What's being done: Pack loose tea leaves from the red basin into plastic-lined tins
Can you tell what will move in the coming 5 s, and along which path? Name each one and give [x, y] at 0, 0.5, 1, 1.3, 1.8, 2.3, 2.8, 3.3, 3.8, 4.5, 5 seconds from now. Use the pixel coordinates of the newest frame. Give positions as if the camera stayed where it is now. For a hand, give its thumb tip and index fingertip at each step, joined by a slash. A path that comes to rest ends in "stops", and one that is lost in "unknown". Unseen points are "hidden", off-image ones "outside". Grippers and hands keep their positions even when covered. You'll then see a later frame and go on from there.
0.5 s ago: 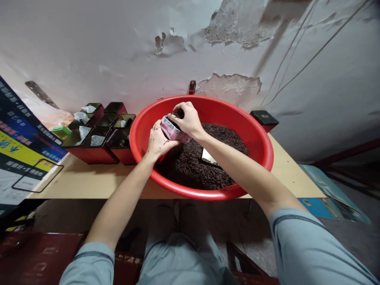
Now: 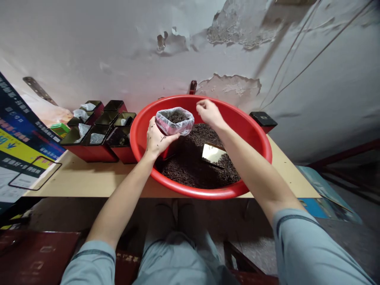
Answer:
red rectangular tea tin: [173, 135] [169, 133] [170, 133] [170, 134] [179, 137] [179, 140] [180, 140] [179, 141] [168, 133] [173, 134] [183, 142]
clear plastic liner bag: [175, 121] [169, 116] [171, 117] [170, 117] [179, 122] [180, 126] [182, 126] [180, 128] [166, 118] [172, 120] [186, 129]
left hand: [177, 135]/[159, 116] [173, 131]/[152, 112] [175, 132]/[155, 113] [174, 132]/[155, 115] [181, 137]/[163, 117] [184, 138]/[168, 118] [184, 140]/[170, 118] [181, 143]/[169, 121] [171, 134]/[152, 119] [175, 137]/[158, 118] [183, 145]/[172, 122]
right hand: [196, 108]/[193, 109] [177, 159]/[180, 138] [180, 163]/[178, 141] [185, 149]/[180, 140] [197, 100]/[197, 92] [175, 116]/[175, 115] [183, 123]/[180, 122] [185, 123]/[178, 123] [185, 170]/[179, 152] [190, 155]/[185, 150] [196, 109]/[194, 102]

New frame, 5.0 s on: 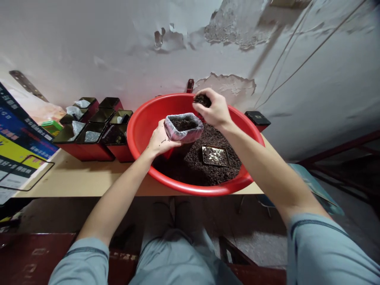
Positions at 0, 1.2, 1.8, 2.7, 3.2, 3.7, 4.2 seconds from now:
left hand: [181, 143]/[169, 120] [181, 145]/[170, 122] [178, 130]/[177, 120] [180, 131]/[172, 112] [172, 121]/[169, 123] [163, 120]/[174, 118] [177, 119]/[183, 115]
right hand: [194, 107]/[192, 101] [184, 122]/[182, 123] [189, 126]/[189, 120] [193, 124]/[184, 123] [198, 129]/[192, 126] [198, 107]/[197, 93] [178, 128]/[173, 121]

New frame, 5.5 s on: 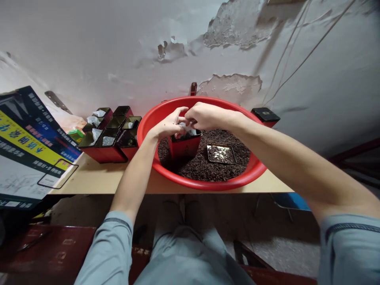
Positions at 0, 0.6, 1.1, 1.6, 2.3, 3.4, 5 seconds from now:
red rectangular tea tin: [185, 143] [185, 143] [185, 141] [189, 140] [189, 139] [184, 142] [193, 135]
black tin lid with gold inside: [221, 154] [221, 154] [221, 154] [216, 155] [231, 145] [186, 129] [194, 114]
left hand: [186, 133]/[190, 109] [188, 143]/[186, 126] [186, 144]/[187, 132] [187, 142]/[188, 134] [187, 141]/[188, 134] [188, 144]/[178, 121] [180, 136]/[182, 130]
right hand: [190, 126]/[190, 129] [191, 131]/[188, 136] [193, 132]/[190, 134] [215, 165]/[203, 145] [233, 151]/[238, 143] [195, 141]/[183, 127] [197, 132]/[199, 108]

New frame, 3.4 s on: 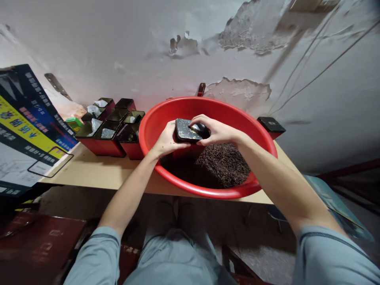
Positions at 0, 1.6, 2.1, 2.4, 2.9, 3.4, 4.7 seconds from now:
red rectangular tea tin: [188, 144] [198, 138] [275, 119] outside [277, 148] [277, 145] [279, 138]
black tin lid with gold inside: [192, 131] [203, 117] [321, 82] outside [289, 139] [286, 136] [280, 131]
left hand: [191, 146]/[183, 121] [183, 137]/[185, 130] [271, 126]/[264, 78] [376, 133]/outside [265, 144]/[284, 128] [276, 128]/[278, 127] [134, 146]/[134, 143]
right hand: [199, 144]/[188, 128] [203, 135]/[208, 111] [293, 114]/[330, 65] outside [267, 145]/[302, 149] [263, 144]/[298, 146] [198, 140]/[196, 125]

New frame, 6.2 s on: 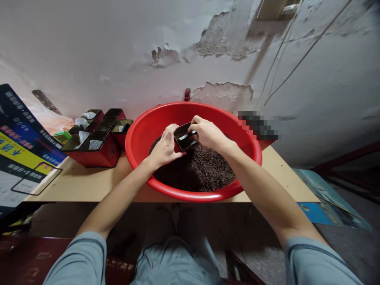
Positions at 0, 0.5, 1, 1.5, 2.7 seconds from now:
red rectangular tea tin: [184, 140] [178, 140] [177, 145] [173, 147] [181, 155]
black tin lid with gold inside: [186, 136] [220, 126] [210, 159] stops
clear plastic liner bag: hidden [180, 145] [179, 149] [187, 138] [183, 137]
left hand: [183, 153]/[180, 128] [170, 155]/[170, 127] [172, 157]/[177, 138] [180, 155]/[179, 133] [163, 141]/[170, 138]
right hand: [193, 135]/[187, 134] [225, 137]/[232, 137] [187, 146]/[183, 149] [197, 123]/[190, 132] [195, 143]/[188, 128]

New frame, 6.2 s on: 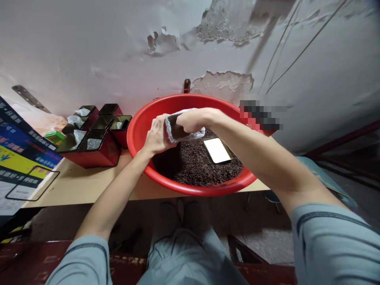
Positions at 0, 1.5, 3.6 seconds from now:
red rectangular tea tin: [180, 132] [167, 131] [177, 138]
clear plastic liner bag: [183, 127] [166, 119] [179, 136]
left hand: [176, 142]/[170, 116] [167, 136]/[154, 117] [173, 150]/[168, 125]

